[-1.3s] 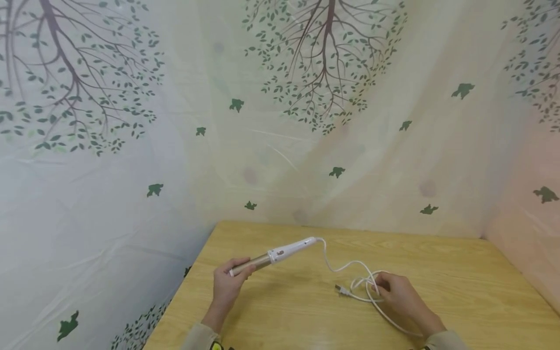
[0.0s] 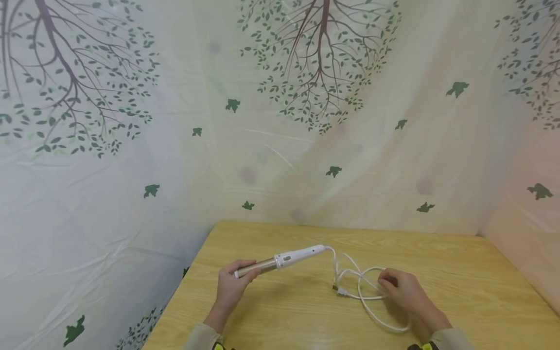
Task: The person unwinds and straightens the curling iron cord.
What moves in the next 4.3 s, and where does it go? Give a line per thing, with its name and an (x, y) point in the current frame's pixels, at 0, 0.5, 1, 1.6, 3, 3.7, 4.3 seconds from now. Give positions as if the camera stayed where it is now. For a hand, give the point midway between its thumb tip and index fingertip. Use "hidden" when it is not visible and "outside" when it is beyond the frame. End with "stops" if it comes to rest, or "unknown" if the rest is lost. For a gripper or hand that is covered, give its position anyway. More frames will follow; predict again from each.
white curling iron with cord: (281, 260) (282, 261) (282, 261) (283, 262) (250, 249) (230, 244) (228, 252)
left hand: (259, 266) (260, 267) (260, 268) (260, 268) (229, 260) (209, 256) (207, 261)
right hand: (379, 280) (386, 272) (374, 274) (365, 277) (399, 266) (433, 270) (472, 271)

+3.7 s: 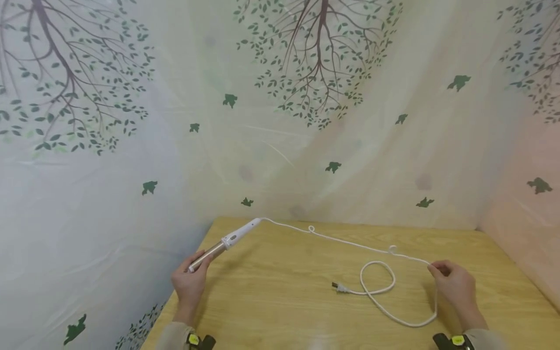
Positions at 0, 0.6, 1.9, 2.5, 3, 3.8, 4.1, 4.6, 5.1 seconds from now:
white curling iron with cord: (228, 241) (227, 249) (240, 254) (243, 258) (248, 262) (258, 264) (261, 265) (263, 265) (265, 269)
left hand: (208, 253) (206, 258) (223, 262) (226, 270) (229, 271) (238, 270) (240, 270) stops
right hand: (432, 266) (472, 266) (465, 280) (460, 282) (456, 280) (455, 278) (449, 278) (437, 274) (437, 272)

